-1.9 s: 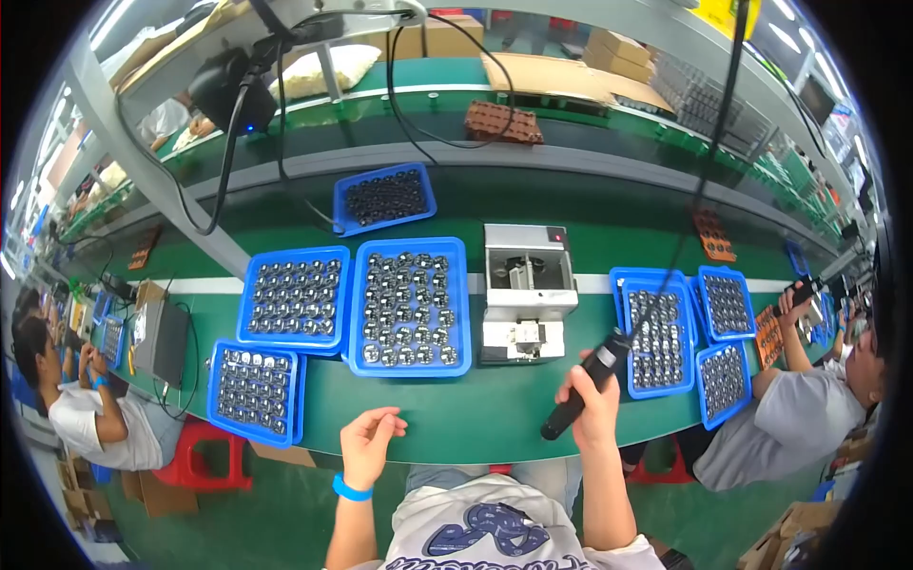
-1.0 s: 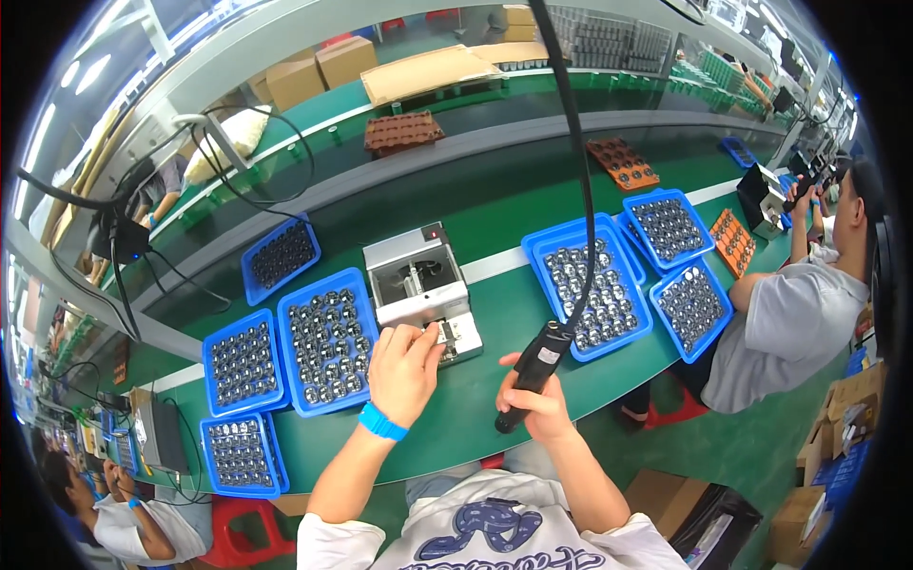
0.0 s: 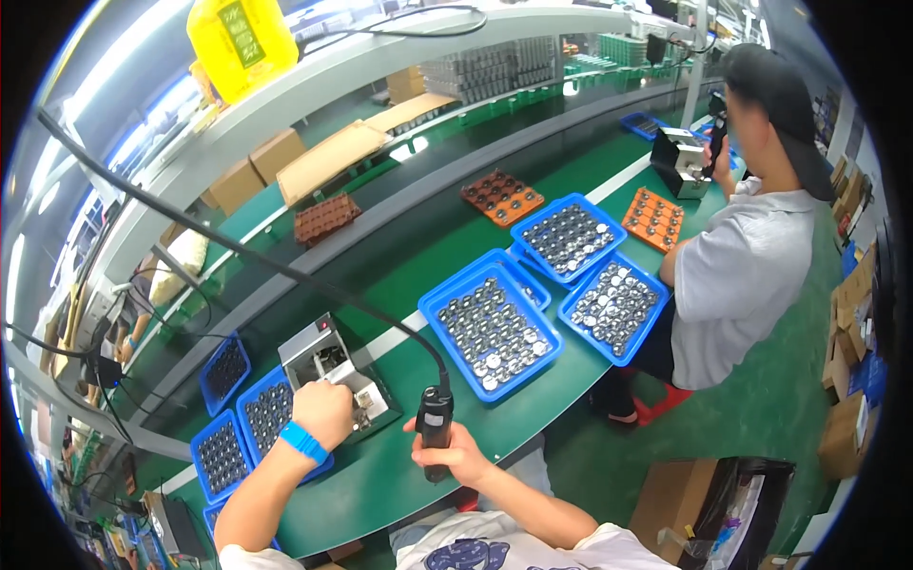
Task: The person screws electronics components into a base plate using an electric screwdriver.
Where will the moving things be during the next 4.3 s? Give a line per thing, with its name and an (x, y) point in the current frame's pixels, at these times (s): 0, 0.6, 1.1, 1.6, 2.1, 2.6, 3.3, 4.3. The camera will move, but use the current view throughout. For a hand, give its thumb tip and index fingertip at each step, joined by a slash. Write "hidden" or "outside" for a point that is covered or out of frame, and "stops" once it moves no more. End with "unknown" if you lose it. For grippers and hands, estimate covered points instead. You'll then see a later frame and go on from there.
black corded electric screwdriver: (435, 432) (432, 435) (436, 434) (444, 436) (446, 429) (449, 435) (451, 437) (458, 429)
left hand: (342, 411)/(333, 412) (336, 407)/(331, 404) (335, 409)/(332, 406) (339, 409)/(337, 409) (338, 411)/(339, 406) (346, 407)/(337, 408) (342, 406)/(337, 407) (414, 494)/(412, 485)
right hand: (416, 457)/(406, 431) (413, 458)/(405, 434) (416, 457)/(408, 433) (423, 460)/(416, 436) (425, 452)/(418, 428) (426, 456)/(420, 433) (428, 458)/(423, 434) (457, 426)/(446, 400)

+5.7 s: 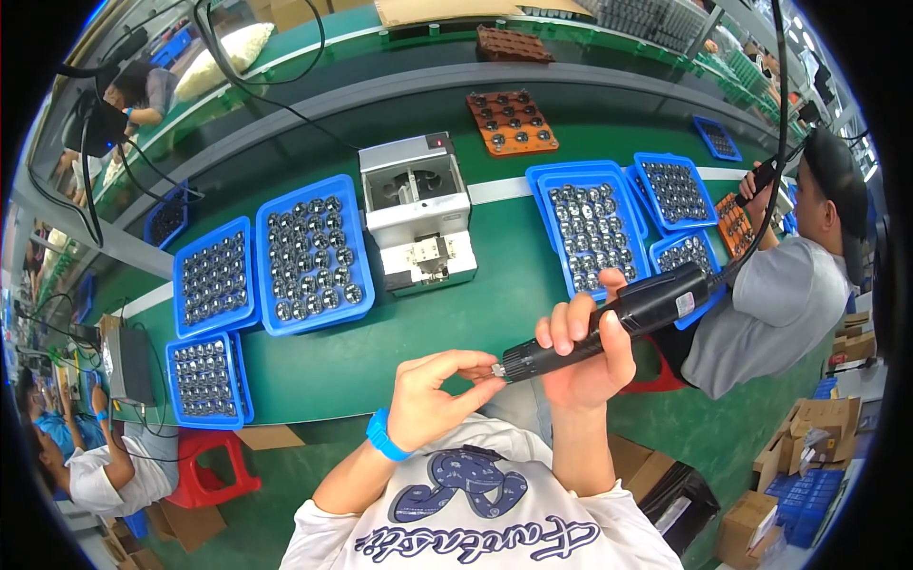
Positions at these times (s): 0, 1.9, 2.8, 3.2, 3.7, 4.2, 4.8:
black corded electric screwdriver: (606, 323) (591, 309) (587, 305) (573, 306) (560, 298) (547, 292) (540, 287)
left hand: (498, 385)/(491, 363) (496, 391)/(498, 357) (493, 381)/(499, 367) (485, 388)/(495, 381) (468, 387)/(481, 375) (445, 377)/(476, 385) (440, 377)/(478, 397)
right hand: (616, 318)/(606, 268) (588, 300)/(586, 252) (607, 302)/(583, 239) (572, 312)/(558, 252) (566, 289)/(554, 240) (584, 262)/(564, 218) (569, 258)/(549, 213)

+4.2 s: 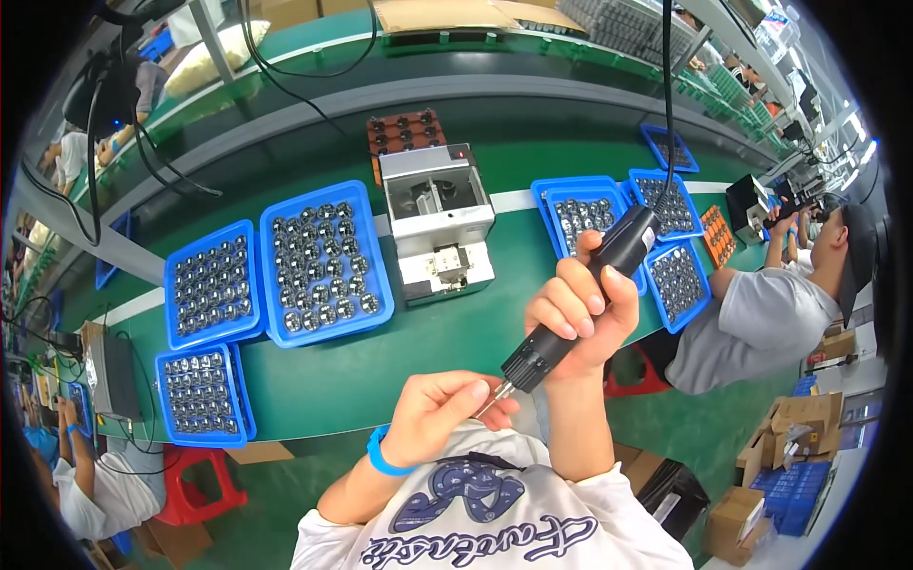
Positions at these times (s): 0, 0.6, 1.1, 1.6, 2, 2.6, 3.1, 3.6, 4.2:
left hand: (480, 383)/(505, 389) (475, 383)/(510, 401) (469, 384)/(508, 397) (467, 375)/(509, 399) (457, 359)/(509, 391) stops
right hand: (613, 272)/(598, 233) (601, 269)/(585, 228) (601, 270)/(580, 226) (603, 270)/(584, 226) (601, 267)/(592, 238) (599, 269)/(589, 236) (598, 268)/(584, 228) (595, 265)/(581, 218) (592, 266)/(585, 235)

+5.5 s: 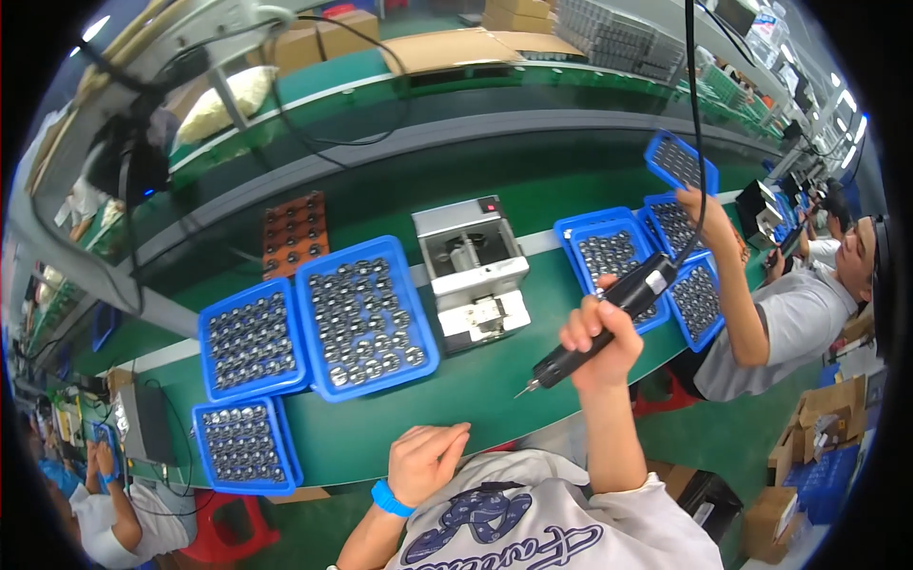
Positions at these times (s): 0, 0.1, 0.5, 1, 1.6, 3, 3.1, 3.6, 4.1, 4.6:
black corded electric screwdriver: (605, 322) (604, 323) (624, 377) (624, 363) (558, 345) (610, 357) (605, 364) (581, 419) (600, 417) (597, 416)
blue tray of round metal components: (613, 266) (613, 266) (613, 266) (613, 266) (613, 266) (613, 266) (613, 266) (613, 266) (667, 287) (649, 288)
left hand: (464, 440)/(467, 435) (457, 465)/(458, 464) (423, 463)/(410, 461) (446, 471)/(436, 472) (443, 417)/(447, 418) (308, 380)/(343, 394) (318, 399)/(355, 420) (566, 361)/(557, 346) (585, 319)/(579, 319) (591, 325)/(586, 317)
right hand: (606, 308)/(602, 277) (605, 311)/(603, 280) (631, 364)/(620, 333) (608, 364)/(595, 335) (544, 351)/(532, 321) (594, 368)/(587, 336) (582, 382)/(574, 349) (567, 453)/(553, 429) (587, 449)/(573, 423) (575, 444)/(567, 420)

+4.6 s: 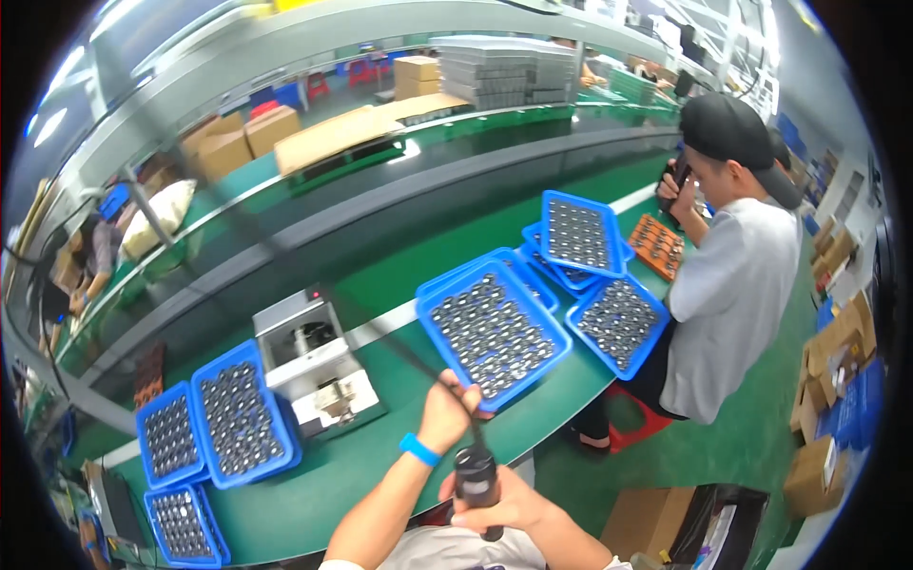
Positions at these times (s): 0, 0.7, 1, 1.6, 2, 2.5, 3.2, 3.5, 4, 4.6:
black corded electric screwdriver: (478, 489) (591, 459) (560, 460) (545, 429) (402, 351) (402, 386) (395, 400) stops
blue tray of round metal components: (492, 335) (443, 464) (408, 507) (366, 478) (341, 461) stops
left hand: (477, 387)/(472, 379) (421, 509)/(417, 500) (389, 552)/(380, 545) (348, 489)/(346, 474) (337, 495)/(328, 485) (330, 491)/(325, 484) (362, 488)/(368, 480) (351, 482)/(378, 486) (351, 483)/(375, 488) (383, 490)/(361, 472)
right hand: (453, 523)/(442, 497) (581, 477)/(567, 441) (554, 479)/(541, 440) (589, 414)/(557, 371) (401, 320)/(397, 278) (425, 338)/(401, 308) (418, 364)/(393, 326) (415, 363)/(392, 325) (410, 365)/(384, 330) (417, 369)/(388, 330)

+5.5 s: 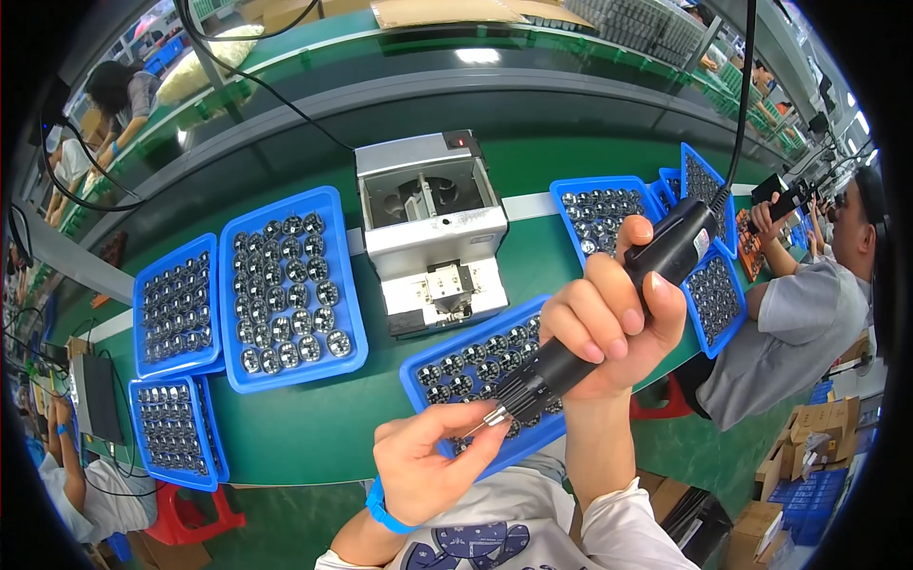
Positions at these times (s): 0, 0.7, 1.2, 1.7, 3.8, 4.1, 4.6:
black corded electric screwdriver: (608, 312) (609, 311) (611, 308) (612, 309) (604, 303) (630, 273) (658, 363)
left hand: (500, 427)/(489, 407) (505, 429)/(486, 388) (494, 441)/(470, 384) (494, 442)/(469, 388) (510, 427)/(483, 381) (435, 416)/(424, 390) (441, 410)/(421, 374)
right hand: (659, 280)/(646, 218) (660, 281)/(647, 218) (652, 277)/(646, 239) (654, 279)/(645, 223) (667, 249)/(641, 195) (728, 235)/(654, 177) (656, 391)/(673, 278)

